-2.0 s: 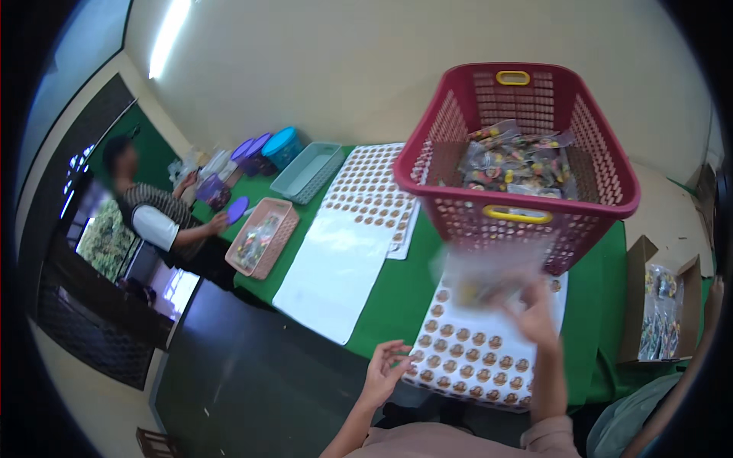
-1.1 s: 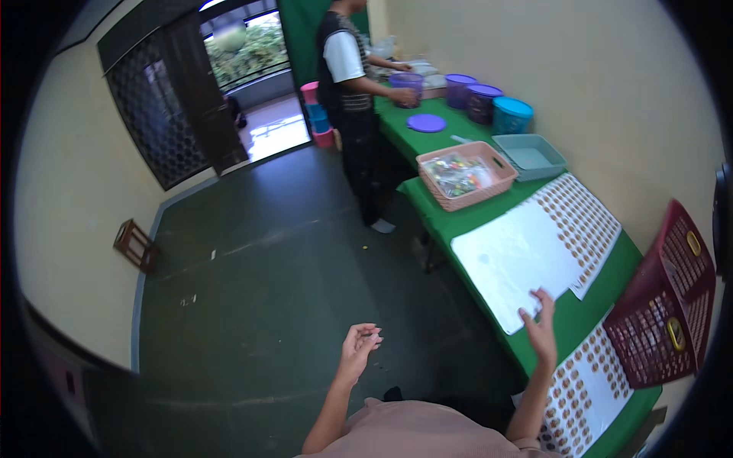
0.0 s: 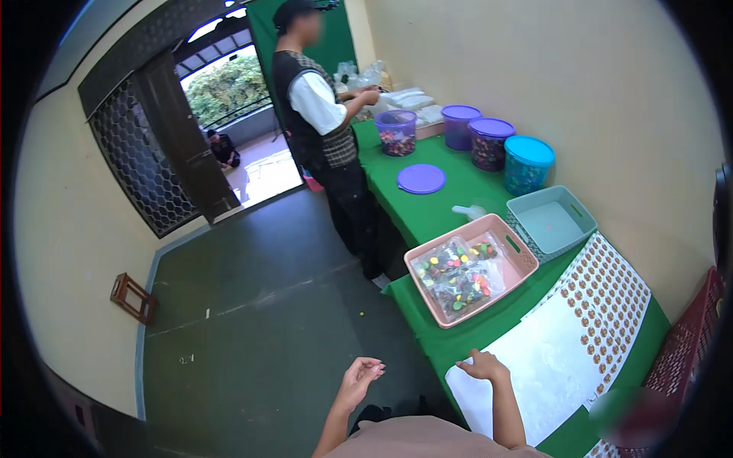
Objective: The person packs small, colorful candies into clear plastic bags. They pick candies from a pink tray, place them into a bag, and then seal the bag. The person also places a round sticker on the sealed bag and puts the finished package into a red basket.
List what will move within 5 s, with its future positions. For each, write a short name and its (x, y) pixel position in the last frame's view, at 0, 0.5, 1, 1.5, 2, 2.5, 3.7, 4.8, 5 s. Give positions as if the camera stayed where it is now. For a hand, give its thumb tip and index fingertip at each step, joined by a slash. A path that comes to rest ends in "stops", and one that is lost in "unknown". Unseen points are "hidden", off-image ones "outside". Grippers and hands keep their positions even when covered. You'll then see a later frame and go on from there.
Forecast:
clear bag of colorful candies: (439, 269) (439, 269) (453, 270) (466, 259) (489, 324) (447, 359) (506, 376) (512, 380) (522, 388)
mostly used white sticker sheet: (533, 372) (533, 372) (533, 372) (533, 372) (531, 375) (516, 380) (525, 388) (517, 393) (517, 393)
left hand: (376, 366)/(378, 362) (429, 284)/(430, 277) (437, 285)/(445, 259) (453, 253)/(465, 252) (486, 314)/(495, 318) (453, 351)/(465, 354) (521, 375)/(524, 366) (525, 381)/(529, 369) (531, 385)/(536, 377)
right hand: (458, 365)/(474, 355) (457, 347)/(472, 353) (458, 340)/(472, 353) (449, 349)/(468, 357) (481, 401)/(510, 396) (453, 428)/(494, 404) (530, 398)/(547, 388) (550, 394)/(582, 380) (521, 418)/(551, 396)

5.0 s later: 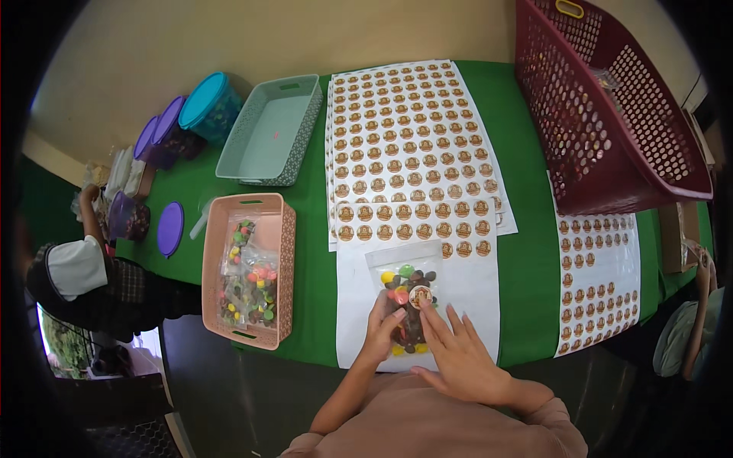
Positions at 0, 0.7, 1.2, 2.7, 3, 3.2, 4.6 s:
clear bag of colorful candies: (408, 300) (402, 339) (383, 382) outside outside outside (595, 366)
round brown sticker: (420, 297) (403, 357) (373, 396) outside outside outside hidden
left hand: (402, 310)/(401, 292) (388, 341)/(398, 329) (382, 380)/(388, 360) outside/(502, 457) outside outside (597, 365)/(594, 361)
right hand: (421, 366)/(428, 315) (388, 417)/(408, 378) (354, 435)/(370, 420) outside outside outside/(558, 452) (596, 354)/(591, 351)

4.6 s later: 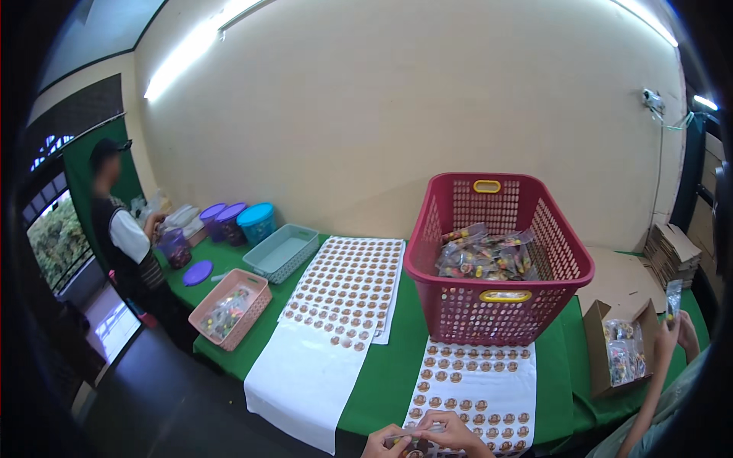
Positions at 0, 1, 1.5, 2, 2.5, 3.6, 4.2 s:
round brown sticker: hidden hidden hidden hidden (427, 456) (401, 446) hidden
left hand: (408, 437)/(409, 435) (418, 428)/(419, 426) (408, 425)/(405, 422) (420, 429)/(419, 426) (425, 435)/(424, 431) (402, 426)/(404, 420) (422, 440)/(419, 440)
right hand: (417, 434)/(415, 432) (432, 428)/(431, 429) (423, 427)/(426, 425) (434, 429)/(432, 424) (442, 431)/(440, 428) (418, 425)/(416, 420) (429, 438)/(427, 434)

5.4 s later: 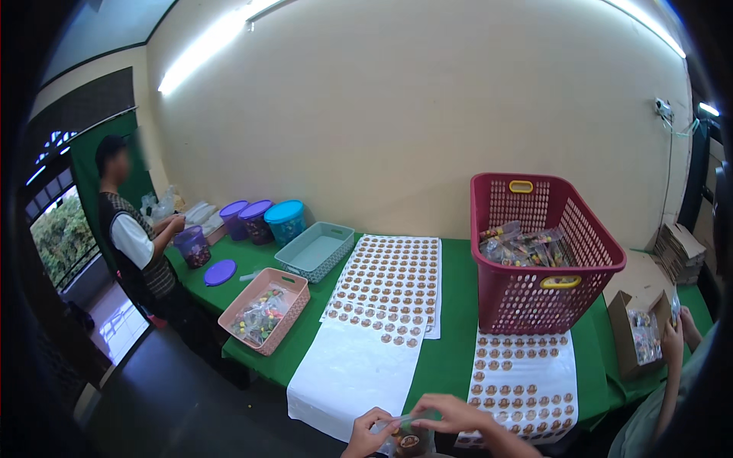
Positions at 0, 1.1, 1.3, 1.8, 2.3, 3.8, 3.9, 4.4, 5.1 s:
clear bag of colorful candies: (409, 439) (409, 445) (407, 446) (407, 438) (406, 431) (469, 405) (491, 393) (519, 368) (509, 384)
left hand: (398, 421)/(393, 422) (409, 432)/(396, 429) (406, 432)/(393, 430) (402, 421)/(401, 419) (400, 418)/(394, 417) (460, 398)/(459, 386) (477, 396)/(473, 385) (532, 402)/(503, 375) (500, 400)/(496, 389)
right hand: (417, 423)/(416, 413) (424, 438)/(429, 435) (422, 438)/(428, 437) (419, 428)/(420, 425) (418, 418)/(420, 415) (490, 389)/(481, 391) (513, 371)/(502, 371) (530, 386)/(522, 369) (522, 379)/(517, 380)

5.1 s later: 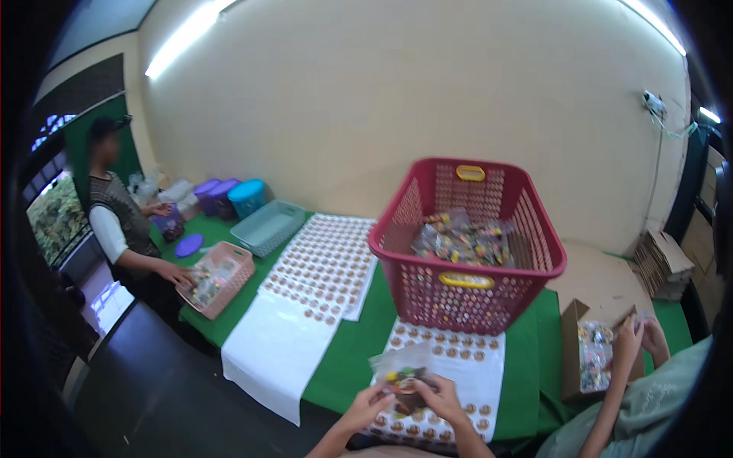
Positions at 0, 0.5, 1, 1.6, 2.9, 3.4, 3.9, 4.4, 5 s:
clear bag of colorful candies: (404, 381) (505, 198) hidden hidden hidden hidden hidden hidden hidden
clear bag of colorful candies: hidden hidden (205, 289) (205, 289) (205, 286) (182, 269) (203, 276) (210, 277) (209, 281)
left hand: (389, 396)/(390, 384) (263, 410)/(266, 406) (174, 424)/(176, 421) (185, 320)/(189, 318) (200, 293)/(206, 285) (184, 278)/(194, 270) (198, 273)/(206, 269) (207, 273)/(213, 271) (207, 276)/(213, 273)
right hand: (420, 380)/(419, 379) (529, 183)/(542, 181) (277, 359)/(279, 347) (222, 314)/(226, 308) (216, 296)/(224, 289) (174, 277)/(182, 266) (249, 313)/(256, 310) (322, 324)/(325, 327) (331, 328)/(332, 331)

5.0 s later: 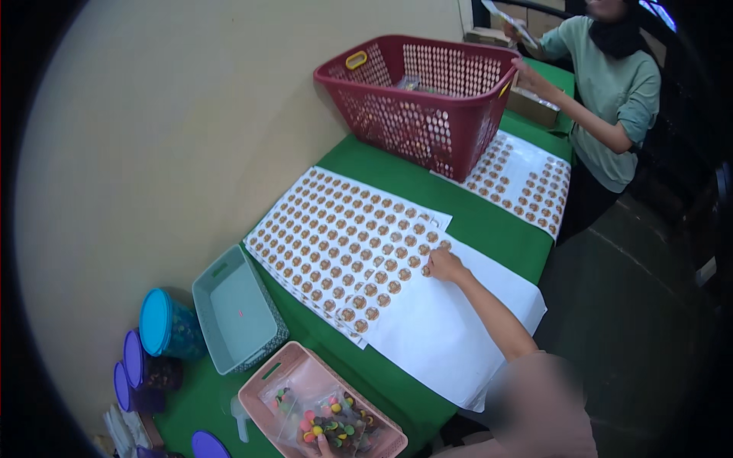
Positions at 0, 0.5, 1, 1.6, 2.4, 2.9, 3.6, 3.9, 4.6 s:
clear bag of colorful candies: (326, 431) (318, 452) outside (559, 451) (580, 287) (559, 260) (557, 164) (555, 127) (565, 117)
round brown sticker: (427, 270) (408, 310) outside outside (597, 287) (560, 256) (551, 160) (553, 126) (563, 122)
left hand: (318, 433)/(306, 423) (313, 453)/(302, 437) outside (551, 453)/(555, 438) (575, 296)/(570, 286) (541, 262)/(538, 261) (545, 167)/(541, 169) (546, 135)/(542, 136) (562, 122)/(552, 121)
right hand: (429, 264)/(430, 265) (418, 303)/(419, 301) outside outside (603, 289)/(600, 282) (565, 248)/(558, 245) (552, 154)/(547, 152) (553, 120)/(554, 115) (564, 116)/(559, 110)

